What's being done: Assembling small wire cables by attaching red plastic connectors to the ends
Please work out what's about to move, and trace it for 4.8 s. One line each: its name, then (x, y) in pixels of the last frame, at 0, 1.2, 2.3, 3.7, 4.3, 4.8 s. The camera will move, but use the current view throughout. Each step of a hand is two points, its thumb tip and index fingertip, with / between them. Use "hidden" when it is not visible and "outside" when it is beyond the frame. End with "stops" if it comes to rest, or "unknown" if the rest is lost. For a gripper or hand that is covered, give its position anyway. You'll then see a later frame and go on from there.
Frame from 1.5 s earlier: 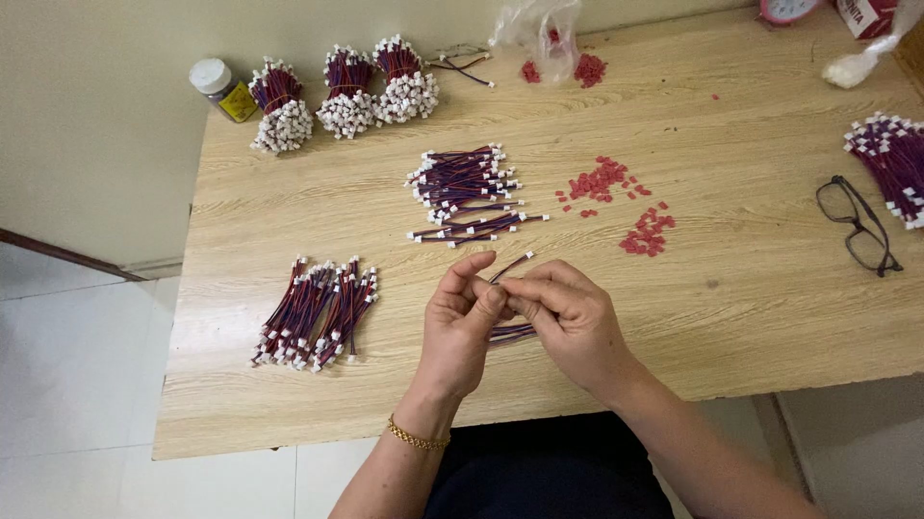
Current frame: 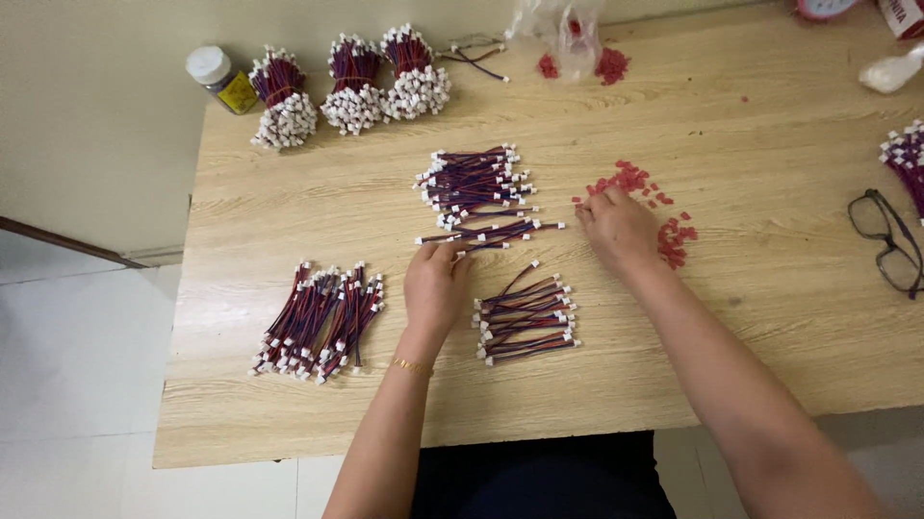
red and blue cable with white plugs: (484, 248) (488, 252) (487, 283) (488, 308) (499, 295) hidden
left hand: (471, 262)/(466, 249) (467, 228)/(473, 222) (477, 280)/(476, 267) (484, 306)/(475, 277) (451, 270)/(446, 261) (465, 256)/(458, 249)
right hand: (580, 217)/(589, 210) (523, 272)/(529, 250) (484, 287)/(475, 275) (490, 320)/(486, 311) (490, 292)/(480, 290) (605, 229)/(608, 213)

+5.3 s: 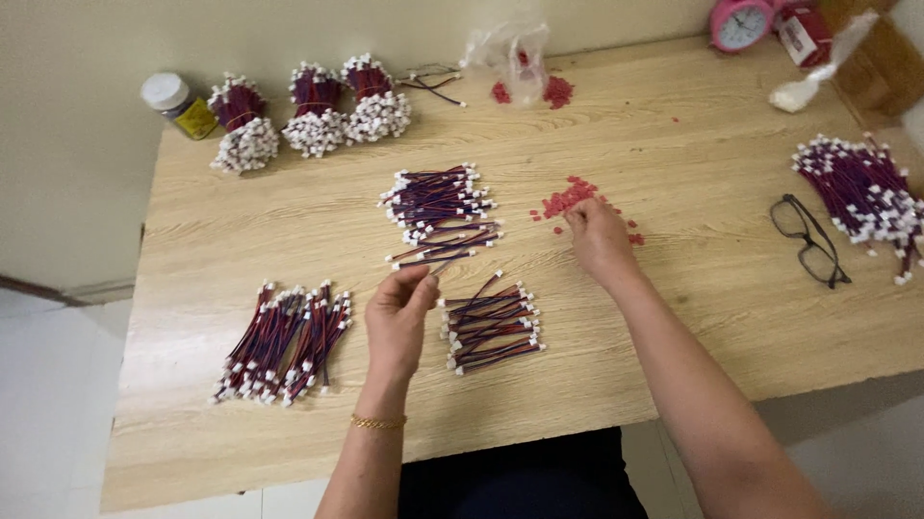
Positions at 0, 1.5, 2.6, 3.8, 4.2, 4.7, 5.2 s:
red and blue cable with white plugs: (449, 264) (458, 302) (457, 308) (460, 314) (458, 319) (460, 325) (461, 328)
left hand: (434, 279)/(428, 269) (454, 297)/(447, 281) (454, 301)/(448, 280) (461, 310)/(454, 286) (456, 308)/(450, 281) (461, 318)/(454, 285) (463, 327)/(459, 300)
right hand: (571, 215)/(572, 216) (460, 300)/(459, 292) (462, 299)/(460, 293) (468, 309)/(460, 302) (462, 311)/(457, 303) (465, 322)/(459, 319) (465, 324)/(460, 322)

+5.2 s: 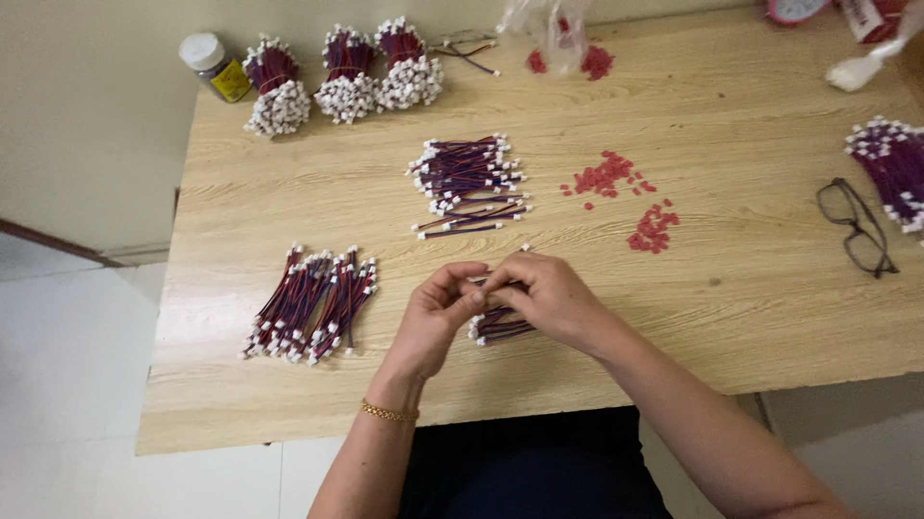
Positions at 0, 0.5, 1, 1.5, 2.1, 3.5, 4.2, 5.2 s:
red and blue cable with white plugs: (461, 231) (461, 231) (479, 223) (476, 234) (478, 238) (527, 252) (486, 274) (486, 295)
left hand: (487, 296)/(484, 270) (458, 273)/(457, 263) (442, 245)/(438, 236) (443, 250)/(440, 242) (439, 247)/(433, 239) (476, 261)/(467, 243) (478, 273)/(470, 250) (485, 296)/(480, 265)
right hand: (490, 292)/(486, 290) (585, 217)/(590, 204) (654, 207)/(647, 195) (583, 203)/(565, 187) (617, 224)/(614, 218) (491, 272)/(484, 256) (487, 278)/(483, 267) (490, 302)/(489, 295)

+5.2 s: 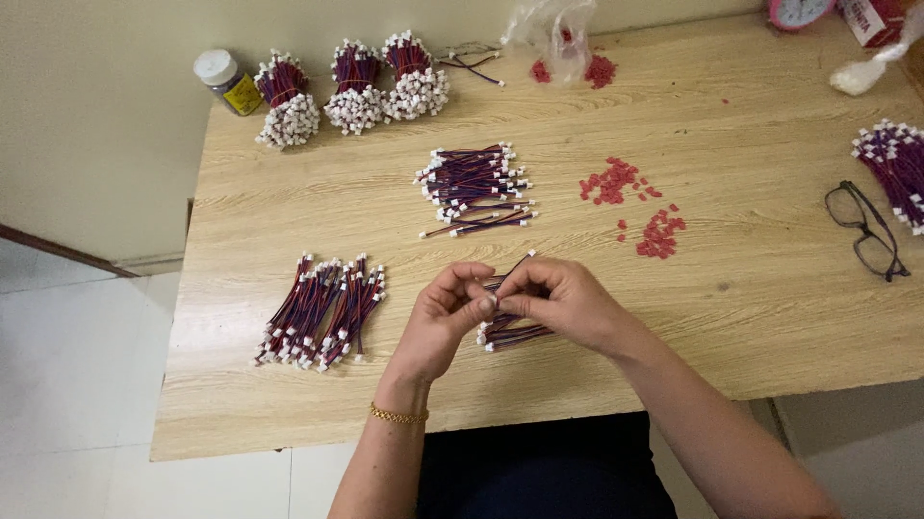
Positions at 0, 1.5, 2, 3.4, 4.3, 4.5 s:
red and blue cable with white plugs: (461, 226) (490, 226) (525, 261) (506, 290) (505, 293) (505, 302)
left hand: (494, 301)/(489, 270) (454, 257)/(448, 245) (496, 269)/(496, 257) (496, 291)/(490, 271) (497, 294)/(494, 271) (498, 303)/(494, 275)
right hand: (500, 306)/(499, 299) (628, 231)/(626, 230) (558, 272)/(564, 254) (508, 297)/(505, 288) (505, 299)/(500, 286) (501, 309)/(497, 299)

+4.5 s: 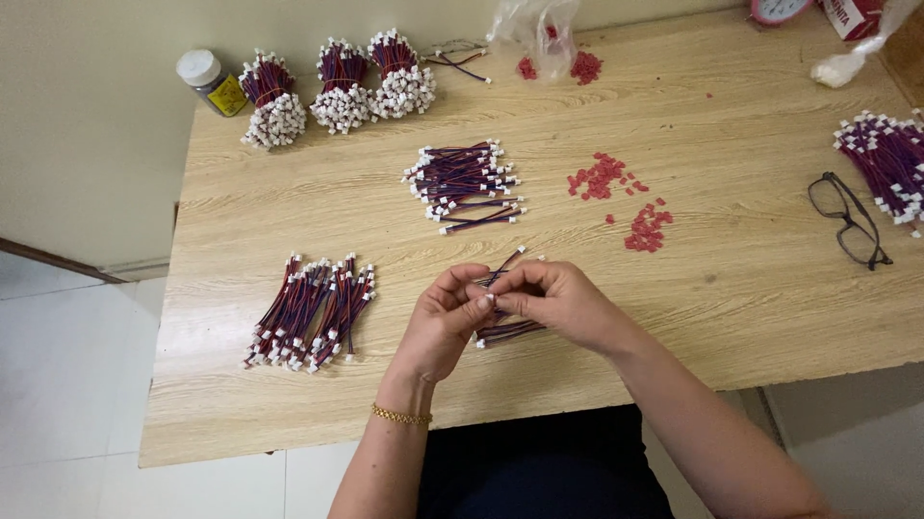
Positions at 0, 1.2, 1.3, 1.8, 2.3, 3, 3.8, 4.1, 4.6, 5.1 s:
red and blue cable with white plugs: (495, 297) (502, 303) (499, 297) (515, 284) hidden hidden hidden hidden hidden hidden
red and blue cable with white plugs: (479, 222) (479, 222) (479, 222) (479, 222) (480, 214) (488, 216) (500, 278) (496, 286) (493, 289) (489, 311)
left hand: (489, 298)/(484, 270) (504, 303)/(501, 279) (500, 301)/(495, 276) (489, 289)/(487, 271) (444, 231)/(440, 218) (452, 231)/(442, 218) (494, 279)/(479, 252) (491, 284)/(481, 257) (486, 289)/(477, 259) (485, 315)/(477, 279)
right hand: (491, 304)/(487, 294) (498, 304)/(497, 294) (494, 306)/(496, 295) (564, 235)/(554, 225) (612, 209)/(618, 217) (624, 200)/(626, 187) (500, 280)/(498, 271) (499, 291)/(494, 283) (492, 292)/(489, 289) (489, 316)/(489, 312)

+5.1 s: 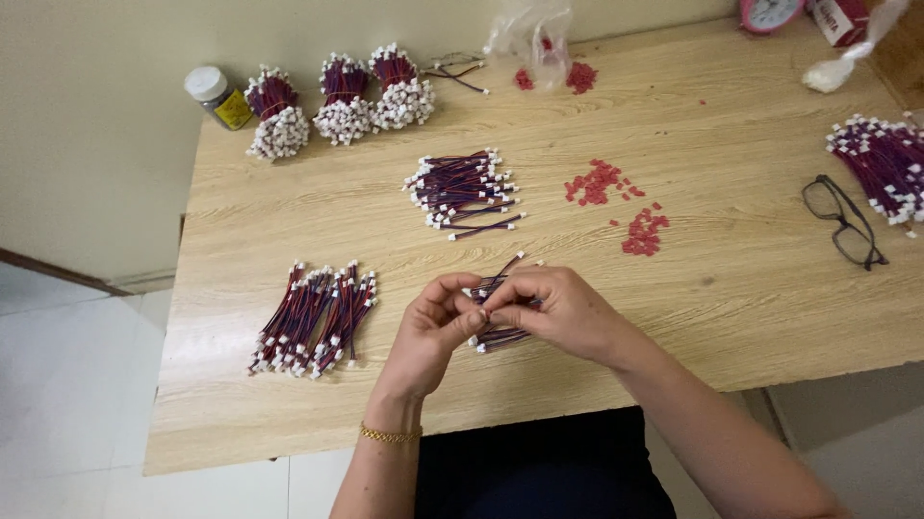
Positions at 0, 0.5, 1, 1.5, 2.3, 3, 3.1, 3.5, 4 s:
red and blue cable with white plugs: (488, 311) (500, 287) hidden hidden hidden hidden hidden hidden hidden
red and blue cable with white plugs: (487, 228) (487, 228) (485, 220) (472, 229) (530, 266) (495, 289) (495, 289) (491, 289) (494, 306)
left hand: (485, 317)/(477, 281) (472, 284)/(468, 266) (457, 245)/(450, 239) (457, 266)/(445, 254) (487, 280)/(484, 261) (486, 291)/(477, 262) (485, 291)/(477, 264) (485, 291)/(477, 264) (494, 311)/(489, 278)
right hand: (487, 316)/(488, 312) (499, 291)/(494, 286) (624, 230)/(628, 218) (609, 216)/(616, 218) (508, 289)/(501, 276) (496, 297)/(488, 282) (495, 298)/(491, 285) (493, 296)/(487, 290) (493, 312)/(492, 306)

